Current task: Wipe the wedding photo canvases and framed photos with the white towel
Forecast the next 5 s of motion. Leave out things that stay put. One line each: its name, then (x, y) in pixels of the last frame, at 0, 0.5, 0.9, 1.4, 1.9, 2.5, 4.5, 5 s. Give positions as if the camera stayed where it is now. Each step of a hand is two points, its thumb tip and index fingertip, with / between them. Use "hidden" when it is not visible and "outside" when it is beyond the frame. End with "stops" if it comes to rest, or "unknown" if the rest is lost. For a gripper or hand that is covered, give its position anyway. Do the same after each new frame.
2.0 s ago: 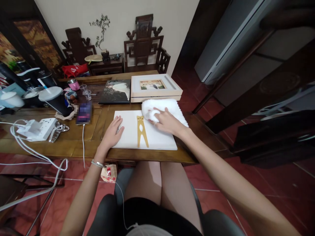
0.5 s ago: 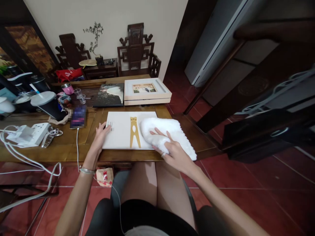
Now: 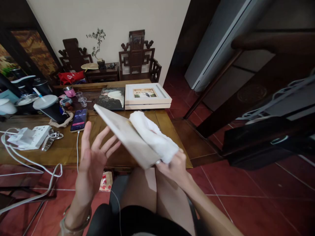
white towel: (154, 136) (172, 173) (182, 117) (152, 132) (156, 135) stops
white canvas with close-up couple photo: (129, 136) (137, 146) (116, 135) (102, 96) (102, 81) (109, 82) (109, 99) (111, 98)
dark canvas with bride and groom photo: (111, 98) (111, 98) (111, 98) (111, 98) (111, 98) (105, 107) hidden (109, 143)
left hand: (90, 139)/(93, 119) (113, 168)/(115, 160) (96, 152)/(98, 147) (87, 109)/(88, 107) (99, 94)/(102, 90) (107, 109)/(107, 109) unknown
right hand: (152, 153)/(150, 156) (151, 136)/(147, 136) (169, 134)/(170, 140) (143, 129)/(139, 127) (124, 93)/(111, 84) (133, 90)/(119, 83) (117, 112)/(111, 106) (165, 112)/(163, 115)

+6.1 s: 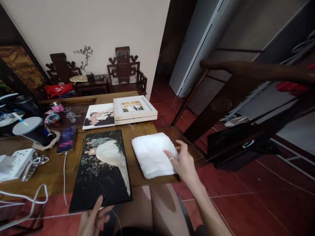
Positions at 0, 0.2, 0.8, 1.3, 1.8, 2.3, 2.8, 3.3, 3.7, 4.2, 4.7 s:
white towel: (155, 155) (156, 154) (176, 161) (192, 147) (184, 160) (160, 152) (191, 133) (157, 144) (166, 119) (155, 146) (157, 152)
dark canvas with bride and groom photo: (102, 166) (102, 166) (103, 168) (123, 175) (117, 164) (128, 156) (130, 151) (129, 151) (130, 151) (128, 150) (128, 151)
left hand: (105, 201)/(98, 198) (104, 200)/(100, 200) (101, 204)/(99, 205) (108, 201)/(98, 213) (97, 178)/(94, 170) (105, 158)/(104, 153) (106, 150)/(99, 148) (106, 150)/(104, 140) (109, 151)/(110, 143) stops
right hand: (167, 152)/(172, 145) (156, 178)/(158, 175) (184, 158)/(187, 165) (196, 146)/(228, 142) (185, 152)/(187, 150) (165, 165)/(155, 168) (190, 141)/(192, 141) (161, 161)/(149, 160) (172, 134)/(162, 132) (167, 162)/(150, 161) (165, 166)/(149, 166)

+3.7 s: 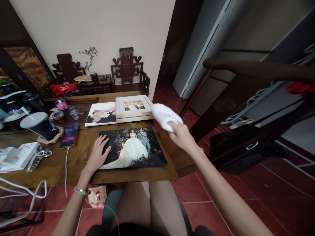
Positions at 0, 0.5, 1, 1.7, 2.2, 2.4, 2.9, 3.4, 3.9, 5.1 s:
white towel: (166, 117) (154, 143) (156, 149) (150, 136) (148, 134) (148, 133) (152, 143) (156, 151) (147, 128) (151, 147)
right hand: (171, 132)/(162, 129) (165, 159)/(149, 158) (163, 163)/(148, 162) (157, 152)/(143, 149) (154, 150)/(141, 147) (152, 146)/(139, 143) (159, 158)/(144, 157) (165, 171)/(150, 170) (150, 142)/(138, 137) (161, 168)/(145, 167)

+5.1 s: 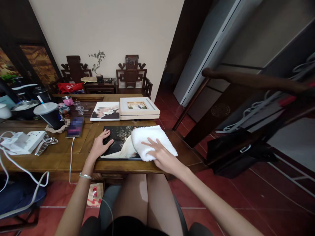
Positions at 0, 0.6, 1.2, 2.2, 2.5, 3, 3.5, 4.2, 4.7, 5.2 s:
white towel: (153, 142) (152, 142) (148, 126) (154, 139) (153, 144) (153, 136) (150, 132) (157, 147) (150, 143) (141, 125)
right hand: (160, 160)/(146, 159) (157, 159)/(144, 157) (151, 138)/(140, 136) (159, 156)/(146, 155) (161, 162)/(147, 163) (157, 152)/(144, 149) (155, 146)/(141, 143) (164, 164)/(149, 162) (153, 160)/(140, 155) (142, 136)/(132, 132)

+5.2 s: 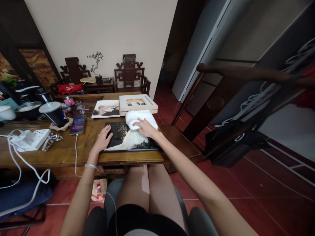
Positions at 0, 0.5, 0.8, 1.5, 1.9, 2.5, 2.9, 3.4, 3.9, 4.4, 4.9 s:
white towel: (141, 119) (144, 146) (136, 125) (143, 131) (122, 137) (132, 121) (132, 121) (149, 122) (152, 132) (150, 128) (149, 121)
left hand: (112, 133)/(113, 127) (113, 133)/(113, 127) (113, 133)/(113, 127) (113, 134)/(114, 127) (105, 128)/(108, 124) (114, 134)/(115, 129) stops
right hand: (142, 130)/(133, 127) (149, 162)/(135, 162) (136, 136)/(127, 132) (145, 144)/(134, 141) (123, 152)/(113, 151) (130, 129)/(121, 126) (132, 129)/(124, 128) (150, 132)/(141, 130) (157, 146)/(146, 146) (154, 141)/(143, 139) (151, 132)/(141, 131)

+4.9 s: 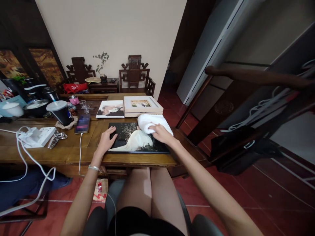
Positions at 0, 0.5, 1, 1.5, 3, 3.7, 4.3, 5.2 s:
white towel: (154, 123) (155, 142) (154, 126) (156, 133) (157, 139) (146, 125) (140, 124) (132, 125)
right hand: (156, 134)/(145, 133) (163, 159)/(150, 160) (156, 139)/(146, 136) (161, 146)/(150, 145) (162, 155)/(150, 154) (148, 138)/(138, 134) (142, 136)/(132, 133) (132, 137)/(123, 134)

